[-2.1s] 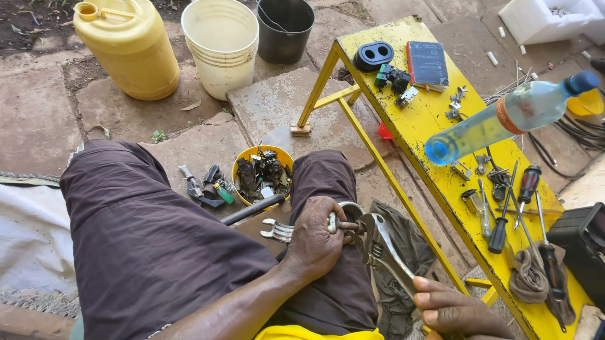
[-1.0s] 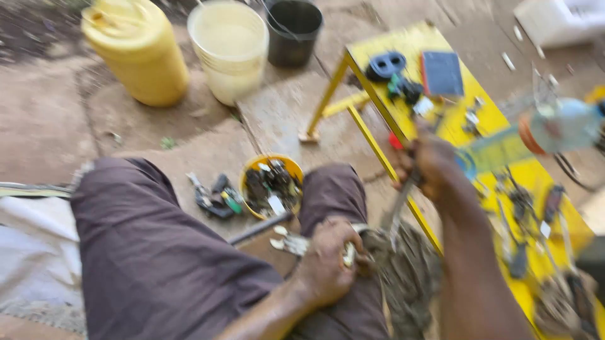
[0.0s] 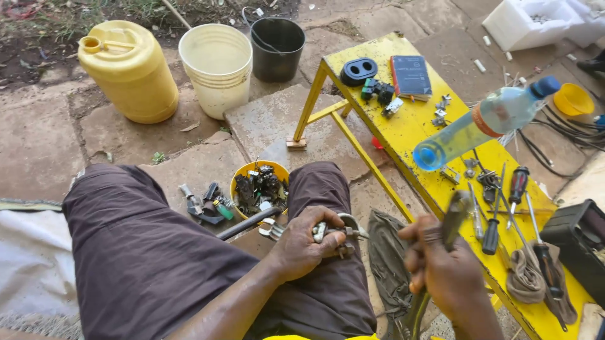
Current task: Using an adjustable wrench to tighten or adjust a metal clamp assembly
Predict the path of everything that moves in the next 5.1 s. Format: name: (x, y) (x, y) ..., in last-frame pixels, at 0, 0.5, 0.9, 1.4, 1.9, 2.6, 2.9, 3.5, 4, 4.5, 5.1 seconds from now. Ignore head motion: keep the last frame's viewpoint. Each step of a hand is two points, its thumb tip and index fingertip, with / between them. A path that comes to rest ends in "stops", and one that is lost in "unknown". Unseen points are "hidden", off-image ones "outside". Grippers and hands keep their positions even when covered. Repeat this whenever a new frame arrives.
adjustable wrench: (433, 269) (402, 267) (406, 265) (456, 287) (424, 280) (386, 278) (390, 278) (410, 260) (455, 286) (456, 292) (435, 271)
left hand: (342, 235)/(341, 225) (327, 222)/(327, 220) (327, 216)/(328, 224) (315, 211)/(328, 221) (325, 208)/(336, 216) (321, 208)/(332, 214) (330, 216)/(338, 219) (334, 248)/(336, 217) (321, 241)/(319, 224) (331, 247)/(331, 232) (329, 240)/(335, 224)
right hand: (423, 219)/(399, 240) (378, 230)/(360, 242) (385, 231)/(366, 242) (574, 275)/(533, 290) (553, 320)/outside (413, 336)/(425, 331) (468, 329)/(447, 335) (544, 304)/(470, 277) (586, 339)/(546, 322) outside/(550, 322) outside/(503, 303)

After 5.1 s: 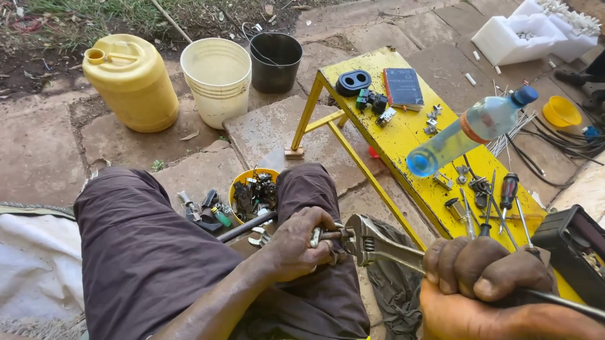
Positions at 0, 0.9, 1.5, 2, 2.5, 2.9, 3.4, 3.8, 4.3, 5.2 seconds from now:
adjustable wrench: (425, 263) (378, 282) (408, 270) (396, 279) (373, 230) (380, 234) (408, 263) (404, 266) (410, 280) (405, 218)
left hand: (327, 245)/(333, 230) (335, 248)/(324, 240) (343, 248)/(328, 239) (343, 246)/(328, 239) (343, 246)/(330, 239) (331, 255)/(333, 243) (321, 254)/(336, 230) (322, 245)/(335, 224) (330, 245)/(338, 232) (332, 251)/(334, 247)
right hand: (571, 317)/(489, 293) (395, 321)/(402, 328) (486, 310)/(472, 316) (441, 306)/(438, 320) (461, 220)/(429, 243) (462, 235)/(452, 256) (499, 289)/(483, 298) (482, 284)/(477, 289) (498, 319)/(502, 323) (488, 160)/(432, 197)

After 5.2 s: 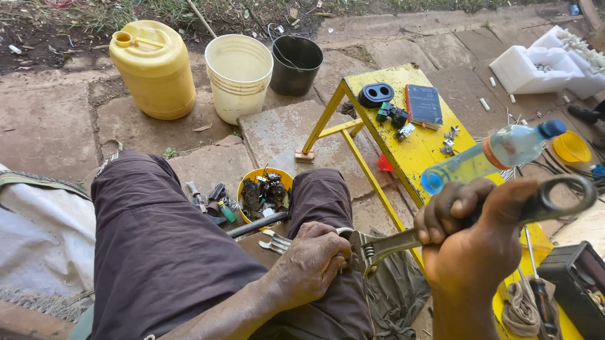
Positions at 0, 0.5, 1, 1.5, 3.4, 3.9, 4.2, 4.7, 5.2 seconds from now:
adjustable wrench: (435, 231) (428, 263) (415, 283) (439, 242) hidden hidden hidden (421, 258) (435, 237)
metal clamp assembly with bolts: (333, 248) (329, 250) (331, 252) (325, 255) (345, 241) (346, 241) (343, 247) (339, 254) (337, 252)
left hand: (346, 256)/(348, 252) (346, 263)/(348, 212) (343, 249)/(346, 252) (349, 225)/(344, 230) (357, 251)/(346, 244) (358, 252)/(348, 243) (352, 257)/(346, 248) (350, 260)/(347, 250) (348, 258)/(350, 238)
right hand: (531, 184)/(463, 214) (540, 276)/(458, 271) (548, 322)/(477, 313) (546, 221)/(465, 238) unknown

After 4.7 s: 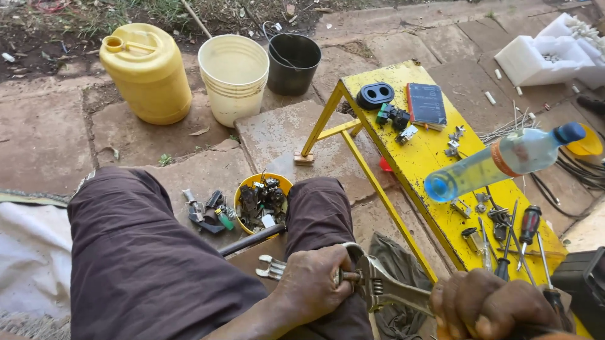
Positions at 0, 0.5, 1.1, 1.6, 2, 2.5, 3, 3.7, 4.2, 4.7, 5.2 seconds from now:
adjustable wrench: (425, 300) (441, 278) (449, 265) (425, 226) (486, 256) (490, 259) (425, 209) (377, 185) (393, 201) (401, 198) (431, 218)
metal clamp assembly with bolts: (337, 274) (335, 273) (337, 280) (341, 275) (335, 272) (340, 271) (339, 263) (338, 259) (337, 258) (332, 275) (333, 273)
left hand: (349, 280)/(346, 269) (346, 279)/(348, 257) (346, 293)/(348, 278) (359, 286)/(352, 274) (342, 286)/(345, 277) (352, 279)/(351, 268) (357, 275)/(352, 266) (357, 271)/(354, 256) (357, 269)/(353, 252) (340, 255)/(349, 257) (342, 243)/(335, 263)
right hand: (533, 329)/(488, 334) (570, 274)/(475, 279) (542, 218)/(464, 249) (495, 146)/(447, 185) outside/(533, 227) outside/(528, 227) (500, 114)/(445, 164) (372, 101)/(367, 136) (417, 105)/(401, 150) (421, 104)/(402, 145) (445, 130)/(424, 180)

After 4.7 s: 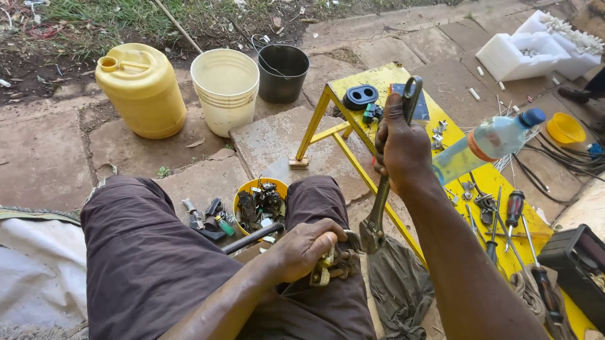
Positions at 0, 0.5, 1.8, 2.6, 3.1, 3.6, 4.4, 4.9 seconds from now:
adjustable wrench: (386, 179) (411, 192) (370, 252) (486, 222) (411, 184) (383, 188) (409, 201) (395, 197)
metal clamp assembly with bolts: (329, 257) (330, 256) (333, 250) (342, 253) (336, 250) (333, 249) stops
left hand: (335, 237)/(344, 240) (337, 227)/(331, 247) (342, 255)/(342, 247) (343, 250)/(337, 246) (350, 260)/(344, 255) (354, 272)/(345, 268) (352, 270)/(345, 266) (352, 278)/(341, 277)
right hand: (396, 94)/(383, 132) (416, 114)/(402, 159) (346, 258)/(342, 253) (594, 159)/(526, 191) (441, 106)/(430, 138) (387, 111)/(388, 135) (433, 118)/(423, 162) (408, 115)/(407, 148)

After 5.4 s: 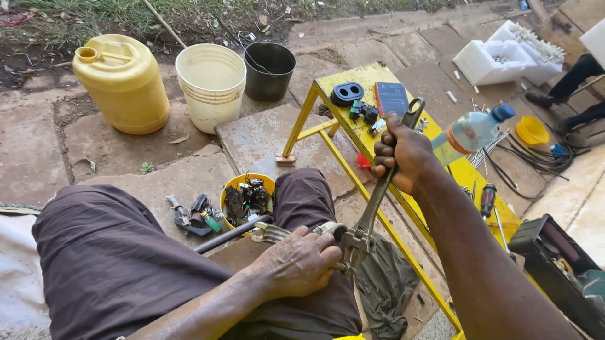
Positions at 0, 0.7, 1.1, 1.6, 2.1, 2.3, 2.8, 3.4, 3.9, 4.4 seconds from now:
adjustable wrench: (380, 189) (370, 182) (356, 175) (364, 176) (369, 176) (372, 181) (382, 179) (440, 218) (449, 261) (351, 231)
metal clamp assembly with bolts: (321, 240) (325, 245) (321, 241) (319, 236) (325, 234) (328, 237) (326, 233) (321, 223) (323, 230) (310, 231)
left hand: (334, 272)/(332, 259) (339, 262)/(336, 252) (336, 248)/(329, 237) (343, 250)/(336, 240) (345, 247)/(333, 232) (350, 247)/(331, 233) (350, 235)/(332, 227) (339, 206)/(327, 215) (323, 198)/(323, 215) (309, 200)/(329, 212)
right hand: (392, 114)/(390, 140) (371, 113)/(370, 131) (351, 115)/(350, 132) (367, 99)/(362, 130) (381, 97)/(373, 127) (385, 103)/(376, 130) (411, 99)/(397, 132) (499, 198)/(447, 224) (453, 223)/(433, 248) (332, 237)/(329, 226)

